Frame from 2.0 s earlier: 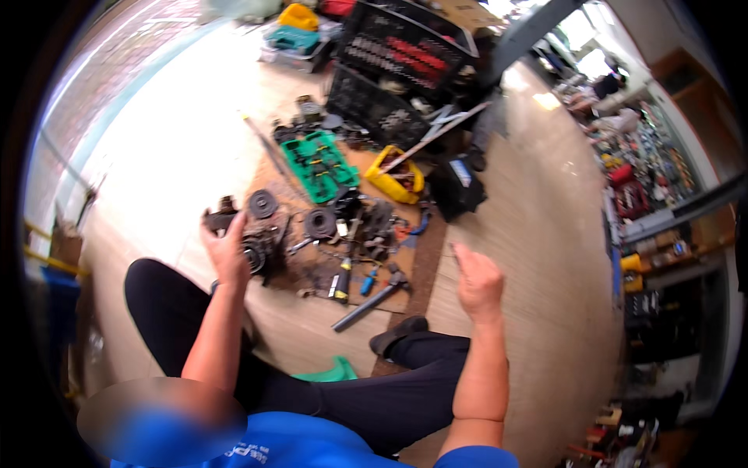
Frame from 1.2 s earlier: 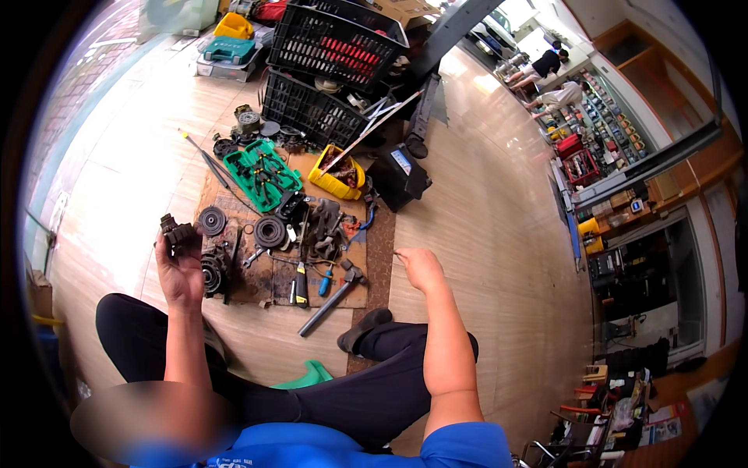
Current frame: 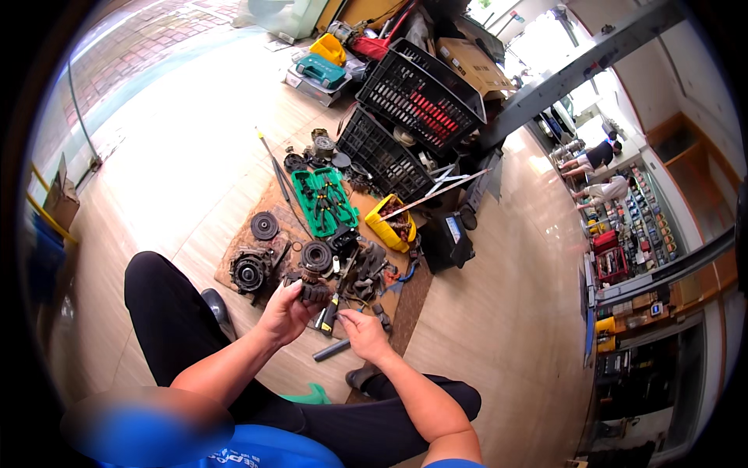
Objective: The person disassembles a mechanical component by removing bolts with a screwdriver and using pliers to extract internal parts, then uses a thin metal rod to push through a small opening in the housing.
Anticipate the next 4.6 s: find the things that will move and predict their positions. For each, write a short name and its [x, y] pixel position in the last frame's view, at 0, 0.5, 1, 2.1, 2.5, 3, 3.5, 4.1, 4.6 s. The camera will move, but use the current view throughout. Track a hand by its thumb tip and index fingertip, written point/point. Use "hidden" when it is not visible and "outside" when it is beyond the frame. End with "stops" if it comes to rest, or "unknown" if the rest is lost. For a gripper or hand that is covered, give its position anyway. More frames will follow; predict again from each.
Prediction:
dark ribbed metal rotor: [311, 289] [304, 282] [298, 271] [283, 261] [289, 265] [288, 261] [290, 259] [282, 258] [280, 252]
thin metal wire piece: [338, 312] [334, 313] [361, 308] [356, 313] [379, 320] [391, 322] [406, 326] [410, 325] [429, 326]
left hand: [297, 283]/[317, 275] [289, 274]/[307, 271] [281, 264]/[303, 262] [264, 254]/[287, 248] [268, 254]/[292, 251] [266, 252]/[298, 251] [265, 247]/[303, 249] [257, 247]/[297, 246] [254, 240]/[292, 241]
right hand: [341, 319]/[338, 313] [341, 323]/[337, 313] [367, 315]/[366, 309] [363, 322]/[358, 314] [392, 331]/[386, 325] [395, 330]/[395, 327] [407, 330]/[410, 327] [412, 329]/[414, 326] [430, 327]/[438, 329]

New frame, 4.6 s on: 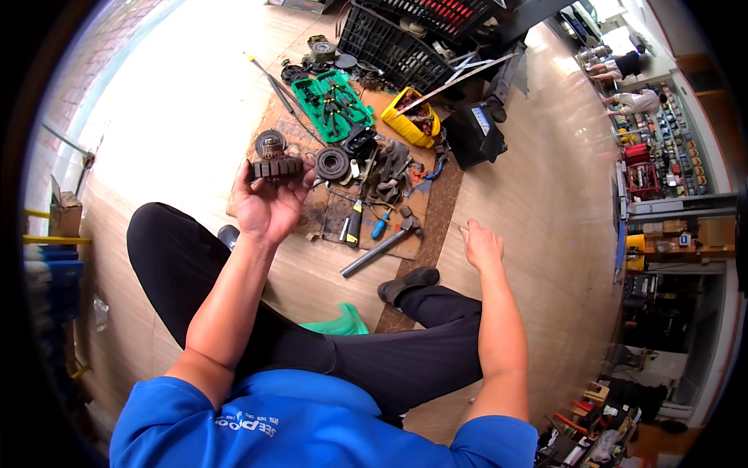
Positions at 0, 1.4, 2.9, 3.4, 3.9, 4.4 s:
dark ribbed metal rotor: [275, 165] [347, 223] [304, 190] [285, 180] [281, 178] [289, 179]
thin metal wire piece: [463, 228] [368, 229] [370, 234] [383, 222] [412, 213] [423, 224]
left hand: [243, 160]/[286, 149] [337, 222]/[350, 201] [274, 178]/[313, 175] [256, 174]/[294, 164] [249, 171]/[290, 157] [261, 172]/[299, 162]
right hand: [464, 229]/[473, 231] [376, 240]/[366, 224] [375, 239]/[371, 233] [387, 227]/[388, 224] [420, 221]/[420, 222] [425, 231]/[429, 227]

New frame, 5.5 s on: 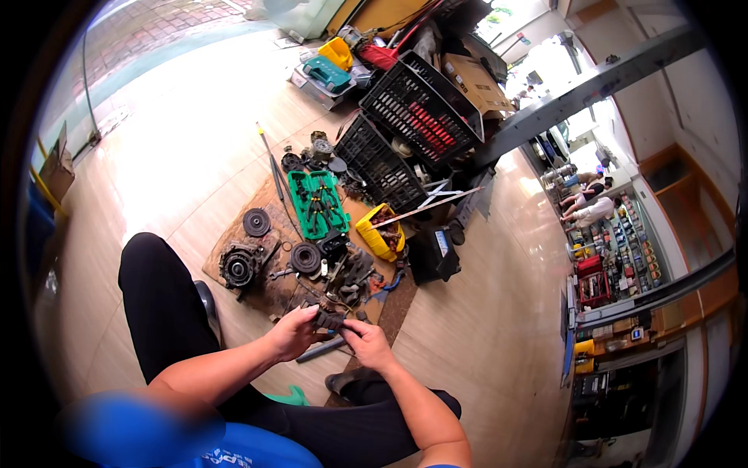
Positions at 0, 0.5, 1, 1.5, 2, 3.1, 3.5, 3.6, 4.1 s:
dark ribbed metal rotor: [326, 318] [324, 313] [308, 296] [303, 273] [296, 260] [281, 258] [280, 255] stops
thin metal wire piece: [342, 326] [348, 331] [335, 344] [343, 326] [348, 324] [353, 321] [354, 324] [359, 320] [381, 323]
left hand: [314, 309]/[334, 310] [328, 320]/[327, 303] [307, 294]/[315, 282] [286, 267]/[310, 266] [277, 257]/[301, 255] [262, 245]/[289, 249] [258, 243]/[289, 244] [255, 240]/[287, 239] [254, 239]/[292, 245]
right hand: [343, 332]/[337, 324] [352, 335]/[347, 329] [339, 349]/[336, 346] [348, 331]/[344, 325] [352, 327]/[350, 322] [359, 327]/[356, 321] [362, 332]/[359, 328] [366, 329]/[364, 326] [387, 331]/[386, 324]

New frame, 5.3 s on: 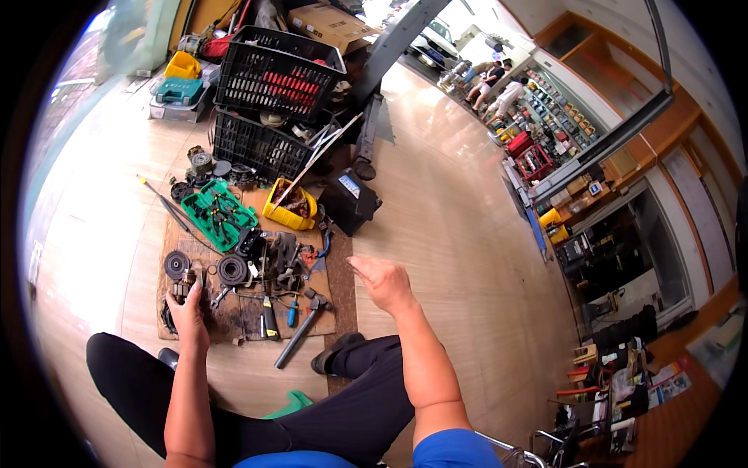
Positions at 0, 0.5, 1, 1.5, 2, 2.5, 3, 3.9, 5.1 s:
dark ribbed metal rotor: [187, 288] [169, 277] [147, 272] [171, 276] [236, 310] [232, 306] [230, 309] [212, 298] [200, 297]
thin metal wire piece: [351, 267] [347, 279] [343, 289] [302, 300] [256, 313] [256, 318] [258, 322] [259, 320] [277, 297]
left hand: [194, 282]/[183, 278] [156, 274]/[159, 267] [131, 279]/[144, 264] [157, 283]/[169, 268] [227, 314]/[233, 301] [221, 310]/[233, 298] [213, 309]/[232, 296] [190, 299]/[213, 284] [172, 296]/[213, 283]
right hand: [357, 270]/[351, 262] [351, 284]/[343, 278] [349, 291]/[345, 287] [331, 310]/[326, 282] [261, 321]/[255, 305] [262, 325]/[256, 317] [266, 325]/[260, 324] [267, 326]/[258, 321] [293, 305]/[281, 297]

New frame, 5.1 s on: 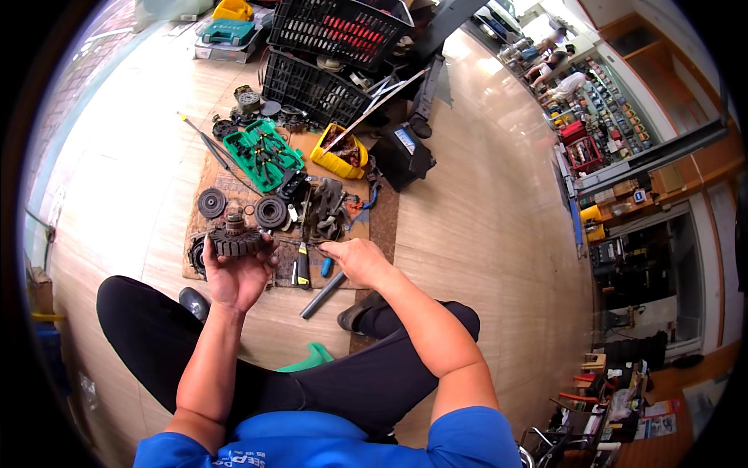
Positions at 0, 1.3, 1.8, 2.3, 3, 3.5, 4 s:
dark ribbed metal rotor: [236, 239] [240, 237] [237, 235] [276, 257] [269, 249] [243, 235] [248, 238]
thin metal wire piece: [319, 247] [377, 250] [391, 239] [364, 248] [307, 270] [316, 267] [327, 242]
left hand: [204, 236]/[253, 225] [211, 232]/[253, 224] [210, 232]/[252, 221] [244, 249]/[281, 235] [272, 253]/[277, 229] [219, 234]/[249, 221] [218, 235]/[259, 223]
right hand: [335, 258]/[323, 247] [387, 252]/[384, 249] [397, 243]/[393, 239] [314, 286]/[313, 235] [314, 276]/[309, 267] [321, 270]/[321, 268] [335, 249]/[332, 237]

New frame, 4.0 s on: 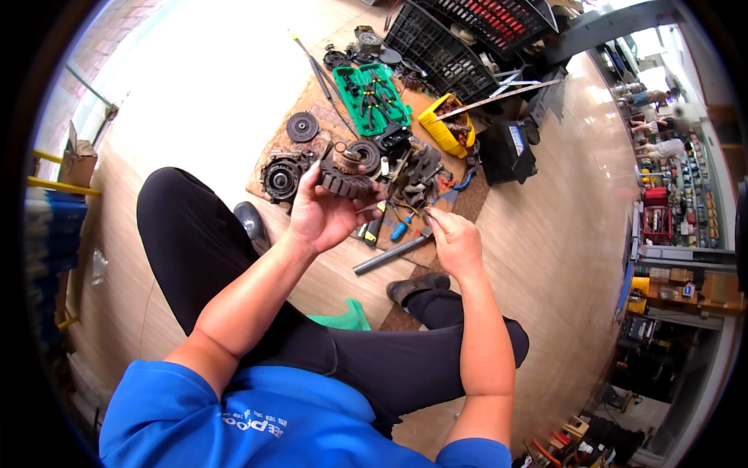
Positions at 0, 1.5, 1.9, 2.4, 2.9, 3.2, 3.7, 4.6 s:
dark ribbed metal rotor: [346, 178] [355, 186] [356, 188] [346, 184] [323, 172] [323, 161] [313, 154] [329, 162]
thin metal wire piece: [423, 212] [394, 245] [450, 215] [477, 213] [453, 225] [453, 228] [463, 227] [495, 238]
left hand: [312, 162]/[364, 166] [329, 175]/[363, 169] [331, 173]/[370, 174] [358, 186]/[358, 159] [348, 172]/[321, 157] [309, 148]/[321, 145] [286, 145]/[332, 144] [302, 152]/[347, 152]
right hand: [429, 223]/[430, 208] [399, 250]/[398, 246] [452, 221]/[453, 215] [481, 222]/[481, 213] [458, 232]/[457, 224] [459, 236]/[458, 231] [467, 232]/[467, 227] [498, 239]/[495, 236]

